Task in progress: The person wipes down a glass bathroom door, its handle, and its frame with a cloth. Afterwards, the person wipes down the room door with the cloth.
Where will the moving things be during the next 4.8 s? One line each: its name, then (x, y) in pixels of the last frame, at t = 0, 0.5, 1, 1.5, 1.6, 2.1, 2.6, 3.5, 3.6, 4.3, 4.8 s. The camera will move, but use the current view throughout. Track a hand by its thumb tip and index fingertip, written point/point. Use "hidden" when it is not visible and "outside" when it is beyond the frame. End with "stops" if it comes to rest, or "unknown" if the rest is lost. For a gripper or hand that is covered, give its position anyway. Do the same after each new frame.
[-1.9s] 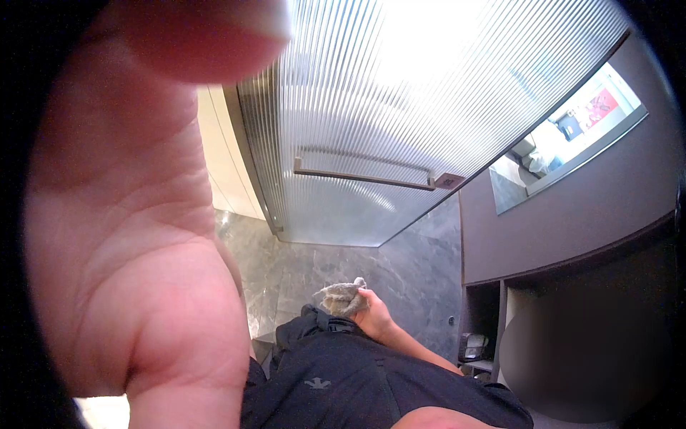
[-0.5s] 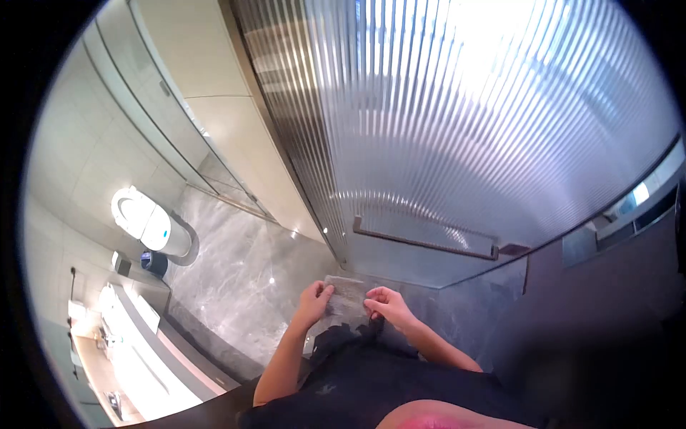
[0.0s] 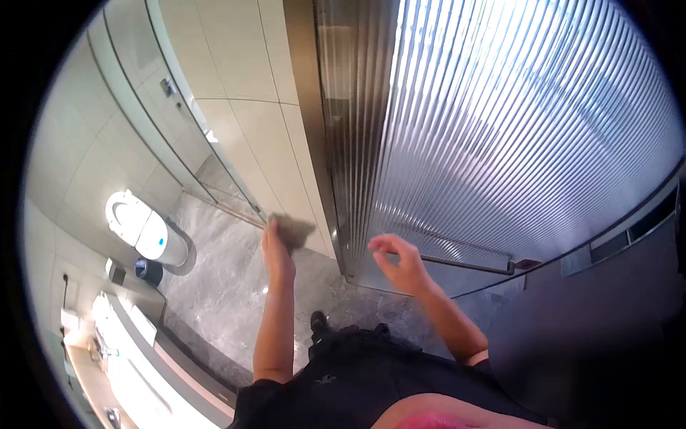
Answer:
gray cleaning cloth: (292, 231) (287, 106) (286, 45) (294, 22) (300, 49) (319, 148) (308, 164) (303, 122) (301, 109) (300, 37) (303, 71)
left hand: (273, 220)/(282, 218) (279, 94)/(288, 98) (287, 49)/(309, 35) (295, 32)/(313, 11) (301, 64)/(316, 39) (318, 163)/(327, 146) (314, 167)/(318, 158) (300, 115)/(299, 104) (299, 102)/(295, 91) (299, 8)/outside (318, 72)/(296, 53)
right hand: (377, 257)/(375, 243) (303, 109)/(296, 63) (311, 96)/(307, 53) (312, 96)/(311, 53) (310, 97)/(310, 54) (313, 97)/(307, 56) (318, 95)/(309, 55) (316, 87)/(308, 48) (314, 86)/(307, 48) stops

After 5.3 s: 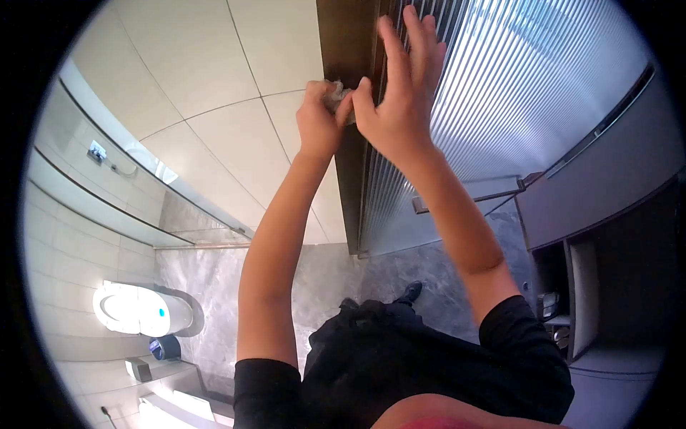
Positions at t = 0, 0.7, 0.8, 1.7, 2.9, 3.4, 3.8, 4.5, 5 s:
gray cleaning cloth: (340, 100) (348, 140) (347, 145) (351, 153) (442, 239) (432, 236) (333, 170) (365, 166) (378, 85)
left hand: (354, 95)/(330, 86) (350, 130)/(333, 132) (351, 136)/(334, 136) (351, 145)/(338, 144) (436, 239)/(425, 226) (415, 229)/(409, 229) (327, 172)/(311, 167) (382, 179)/(379, 168) (423, 128)/(408, 89)
right hand: (366, 78)/(372, 31) (282, 403)/(293, 391) (288, 410)/(303, 397) (377, 268)/(396, 272) (447, 245)/(444, 241) (447, 238)/(444, 223) (453, 227)/(455, 205) (453, 215)/(451, 199) (452, 215)/(452, 201)

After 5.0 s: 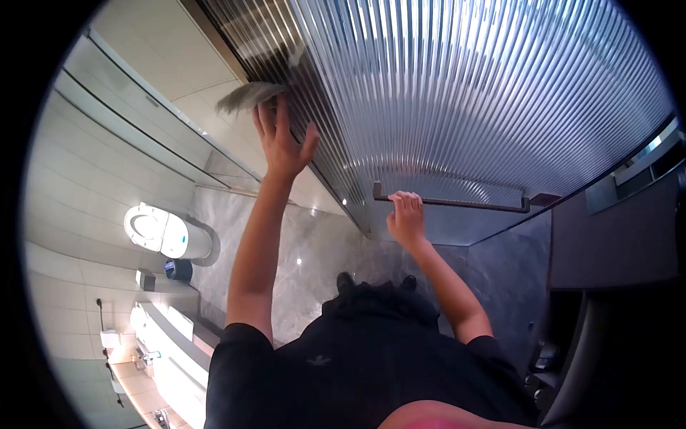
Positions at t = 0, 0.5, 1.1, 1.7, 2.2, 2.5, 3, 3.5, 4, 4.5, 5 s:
gray cleaning cloth: (253, 98) (251, 59) (259, 57) outside hidden hidden hidden hidden hidden (430, 20) hidden
left hand: (312, 125)/(282, 95) (285, 96)/(269, 54) (311, 98)/(264, 53) (323, 27)/outside unknown
right hand: (395, 213)/(393, 198) (397, 213)/(395, 202) (398, 211)/(398, 200) (403, 211)/(410, 207) (403, 212)/(408, 205) (404, 187)/(393, 170) (462, 50)/(481, 6) (457, 101)/(471, 63) (432, 214)/(431, 205) (427, 211)/(435, 209) (426, 210)/(433, 207)

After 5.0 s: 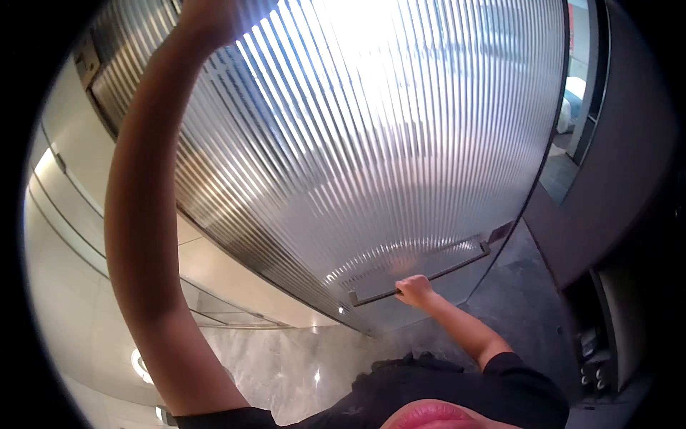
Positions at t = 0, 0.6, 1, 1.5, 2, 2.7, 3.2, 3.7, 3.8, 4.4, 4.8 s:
gray cleaning cloth: (253, 9) (317, 34) (348, 116) (249, 63) (202, 81) (264, 160) hidden hidden hidden (319, 233) (333, 239)
left hand: outside (340, 55)/outside (384, 177)/(388, 113) (279, 90)/(262, 20) (252, 111)/(222, 42) (314, 203)/(296, 146) unknown

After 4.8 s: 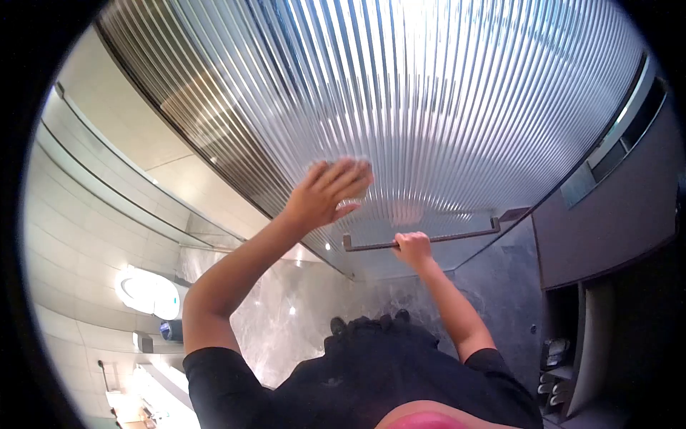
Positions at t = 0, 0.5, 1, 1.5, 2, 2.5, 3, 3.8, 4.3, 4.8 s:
gray cleaning cloth: (343, 178) (339, 131) (334, 48) (386, 150) outside (429, 155) (499, 10) (482, 139) (471, 180) (427, 307)
right hand: (394, 245)/(400, 241) (395, 247)/(400, 245) (394, 248)/(400, 245) (395, 246)/(401, 244) (396, 247)/(402, 244) (395, 247)/(402, 245) (394, 248)/(401, 245) (398, 251)/(401, 246) (409, 282)/(414, 266) (416, 316)/(428, 305)

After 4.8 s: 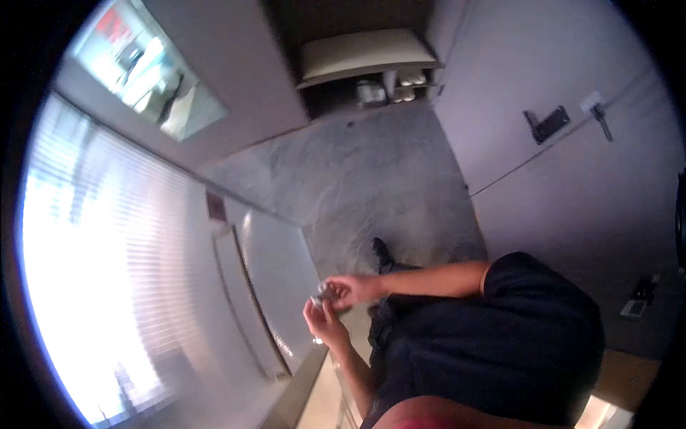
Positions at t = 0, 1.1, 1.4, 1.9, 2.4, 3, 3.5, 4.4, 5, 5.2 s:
gray cleaning cloth: (323, 297) (444, 142) (458, 103) (484, 96) (515, 112) (524, 104) (531, 83) (595, 9) outside outside
left hand: (323, 302)/(318, 298) (449, 132)/(443, 133) (456, 92)/(456, 98) (482, 97)/(481, 95) (514, 110)/(522, 108) (548, 17)/(552, 8) (553, 11)/(559, 1) (543, 1)/outside outside outside
right hand: (335, 308)/(322, 294) (449, 144)/(445, 143) (465, 99)/(465, 105) (489, 93)/(490, 101) (522, 117)/(518, 119) (537, 106)/(532, 106) (537, 80)/(532, 83) unknown

